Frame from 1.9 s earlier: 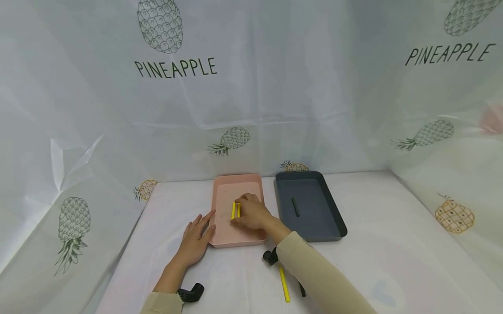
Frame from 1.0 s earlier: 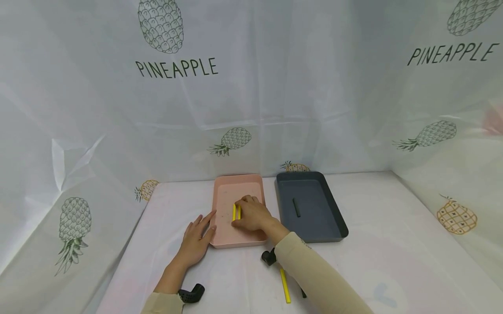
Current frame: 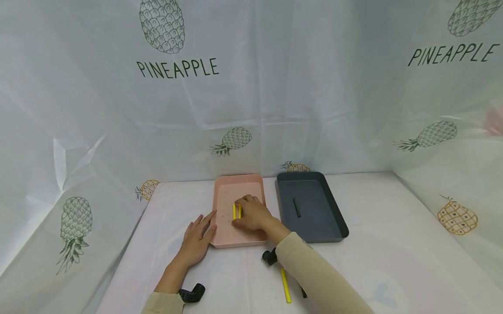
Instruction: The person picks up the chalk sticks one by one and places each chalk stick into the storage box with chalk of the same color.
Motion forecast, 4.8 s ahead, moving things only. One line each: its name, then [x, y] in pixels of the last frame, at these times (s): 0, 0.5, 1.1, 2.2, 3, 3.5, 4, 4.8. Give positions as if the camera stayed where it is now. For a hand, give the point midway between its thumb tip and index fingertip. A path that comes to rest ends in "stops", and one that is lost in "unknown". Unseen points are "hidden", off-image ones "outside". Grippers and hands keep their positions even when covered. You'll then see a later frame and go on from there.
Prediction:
right hand: [233, 215] [233, 214] [236, 216] [245, 224] [257, 234] [266, 237] [274, 242] [281, 264]

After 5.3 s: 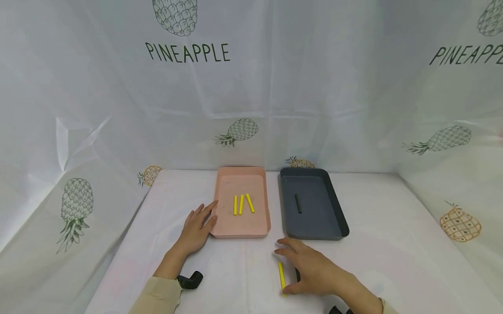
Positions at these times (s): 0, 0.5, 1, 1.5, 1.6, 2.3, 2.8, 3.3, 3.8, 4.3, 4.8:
yellow chalk stick: [282, 277] [282, 277] [282, 279] [282, 279] [281, 279] [281, 279] [278, 277] [270, 267] [262, 257] [256, 247] [250, 237]
right hand: [280, 276] [280, 282] [281, 285] [281, 287] [282, 287] [280, 288] [278, 285] [270, 274] [261, 262] [255, 253] [249, 242]

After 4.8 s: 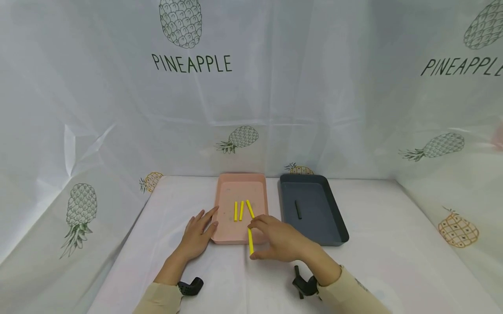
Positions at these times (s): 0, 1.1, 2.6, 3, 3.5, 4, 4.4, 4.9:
yellow chalk stick: [251, 242] [240, 223] [232, 213] stops
right hand: [250, 247] [239, 227] [231, 215] stops

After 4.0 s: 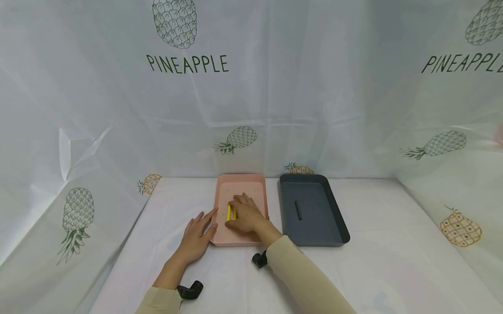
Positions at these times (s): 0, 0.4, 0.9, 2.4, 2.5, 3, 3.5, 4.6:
right hand: [227, 216] [226, 216] [228, 215] [237, 215] [239, 216] [251, 217] [263, 221] [286, 217]

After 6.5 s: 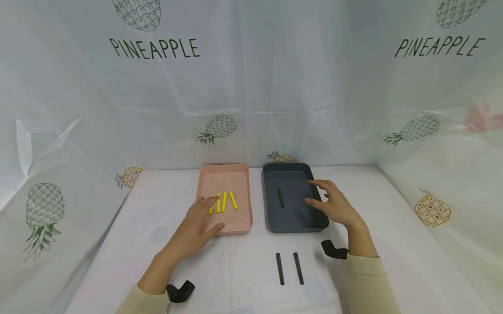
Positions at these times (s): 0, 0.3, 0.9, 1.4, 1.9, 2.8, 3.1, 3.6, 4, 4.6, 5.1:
black chalk stick: [280, 269] [280, 269] [280, 269] [280, 269] [280, 269] [279, 268] [282, 267] [286, 261] [291, 254] [292, 233] [291, 219]
left hand: [220, 214] [237, 221] [266, 243] [282, 260] [284, 269] [283, 275] [285, 274] [290, 268] [294, 260] [297, 237] [296, 223]
right hand: [310, 192] [314, 194] [316, 197] [317, 200] stops

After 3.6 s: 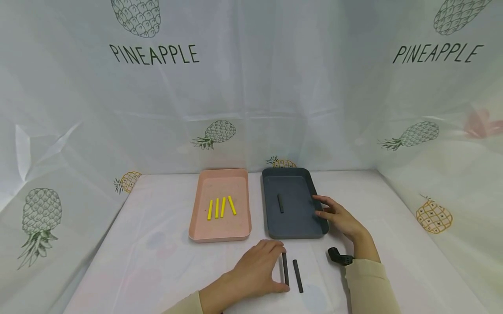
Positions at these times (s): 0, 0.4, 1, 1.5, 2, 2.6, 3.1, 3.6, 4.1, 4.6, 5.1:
black chalk stick: [285, 268] [290, 261] [291, 239] [291, 225] [290, 212] [287, 205] stops
left hand: [289, 275] [294, 267] [296, 243] [295, 228] [294, 215] [292, 207] stops

